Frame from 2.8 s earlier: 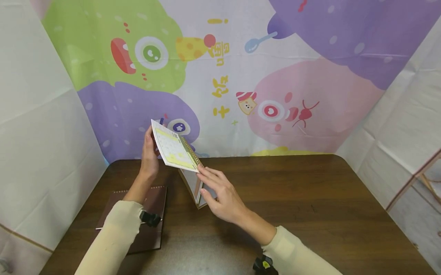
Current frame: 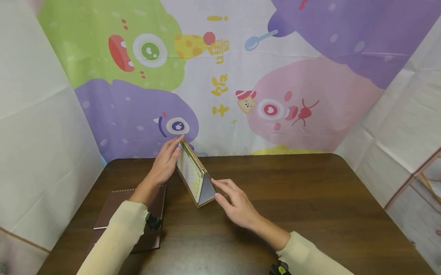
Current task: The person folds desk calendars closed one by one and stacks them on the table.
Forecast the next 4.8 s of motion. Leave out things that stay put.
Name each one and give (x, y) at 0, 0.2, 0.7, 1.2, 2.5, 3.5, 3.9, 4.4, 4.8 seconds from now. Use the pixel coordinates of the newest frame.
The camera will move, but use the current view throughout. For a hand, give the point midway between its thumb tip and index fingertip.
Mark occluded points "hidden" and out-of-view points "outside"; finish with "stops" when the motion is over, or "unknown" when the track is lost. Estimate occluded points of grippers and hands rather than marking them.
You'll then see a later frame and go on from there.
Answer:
white 2027 desk calendar: (194, 174) (195, 174) (194, 174) (195, 174) (197, 173) (197, 166) (194, 166) (191, 168) (186, 163)
left hand: (181, 141) (184, 142) (185, 143) (185, 144) (184, 144) (183, 144) (182, 142) (172, 129) (162, 127)
right hand: (212, 184) (211, 184) (212, 183) (213, 181) (216, 176) (206, 168) (202, 170) (197, 175) (194, 179)

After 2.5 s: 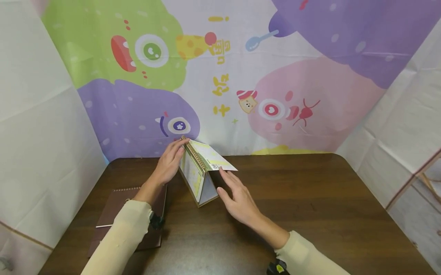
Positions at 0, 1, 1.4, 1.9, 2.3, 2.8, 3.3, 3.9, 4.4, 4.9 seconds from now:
white 2027 desk calendar: (198, 172) (198, 165) (195, 165) (192, 167) (187, 163) (183, 164) (180, 168) (189, 171) (191, 171) (193, 173)
left hand: (186, 143) (185, 143) (183, 142) (173, 129) (164, 127) (150, 131) (152, 142) (166, 152) (171, 150) (175, 147)
right hand: (217, 175) (207, 167) (203, 170) (198, 174) (195, 178) (193, 183) (193, 187) (193, 190) (196, 187) (201, 178)

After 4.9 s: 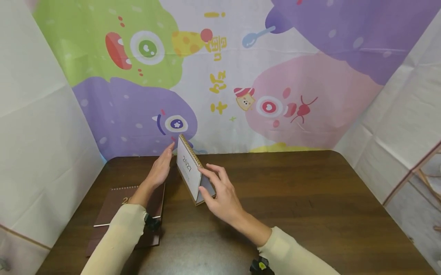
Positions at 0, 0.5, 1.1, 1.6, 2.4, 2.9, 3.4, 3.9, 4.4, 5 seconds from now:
left hand: (172, 145) (175, 146) (172, 146) (170, 147) (172, 149) (173, 152) (171, 156) (170, 157) (168, 159) (168, 165)
right hand: (198, 177) (198, 177) (204, 174) (211, 169) (210, 172) (214, 168) (217, 166) (220, 162) (221, 160) (223, 156)

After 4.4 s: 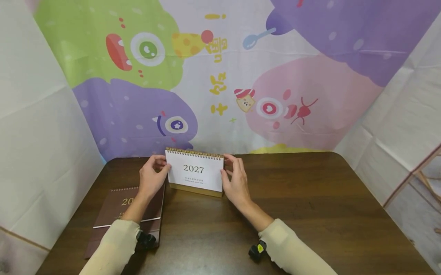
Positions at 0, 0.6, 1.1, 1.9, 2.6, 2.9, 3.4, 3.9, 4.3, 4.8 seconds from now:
white 2027 desk calendar: (195, 173) (196, 173) (197, 173) (198, 173) (206, 174) (210, 174) (216, 175) (222, 177) (226, 179) (229, 184)
left hand: (168, 160) (168, 166) (168, 160) (169, 159) (177, 160) (181, 160) (186, 161) (192, 162) (193, 165) (195, 170)
right hand: (221, 161) (223, 158) (222, 159) (222, 159) (230, 159) (235, 160) (240, 161) (247, 164) (250, 166) (255, 170)

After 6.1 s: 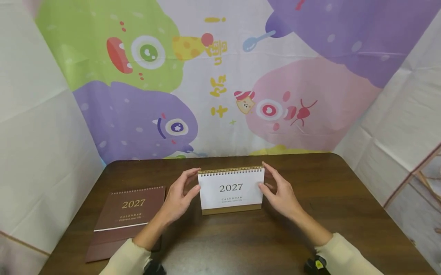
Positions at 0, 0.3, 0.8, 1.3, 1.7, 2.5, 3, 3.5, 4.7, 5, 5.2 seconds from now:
white 2027 desk calendar: (231, 190) (231, 190) (231, 190) (231, 192) (231, 192) (230, 190) (229, 191) (230, 194) (233, 201) stops
left hand: (199, 175) (198, 183) (200, 185) (199, 186) (199, 184) (199, 179) (199, 179) (201, 180) (204, 190) stops
right hand: (257, 171) (258, 172) (256, 178) (257, 179) (257, 175) (256, 172) (254, 174) (254, 175) (252, 184) stops

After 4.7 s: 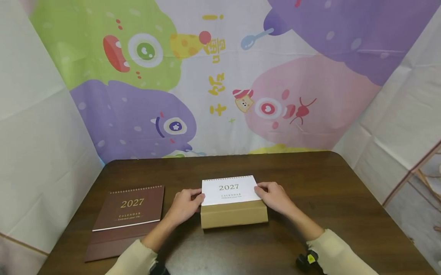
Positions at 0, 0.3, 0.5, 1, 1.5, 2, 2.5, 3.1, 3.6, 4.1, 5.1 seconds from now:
left hand: (203, 189) (203, 189) (202, 188) (207, 184) (216, 189) (223, 195) (223, 197) (223, 200) unknown
right hand: (251, 183) (251, 183) (251, 182) (243, 180) (232, 190) (228, 194) (228, 197) (228, 200) (226, 199) (227, 200) (230, 197)

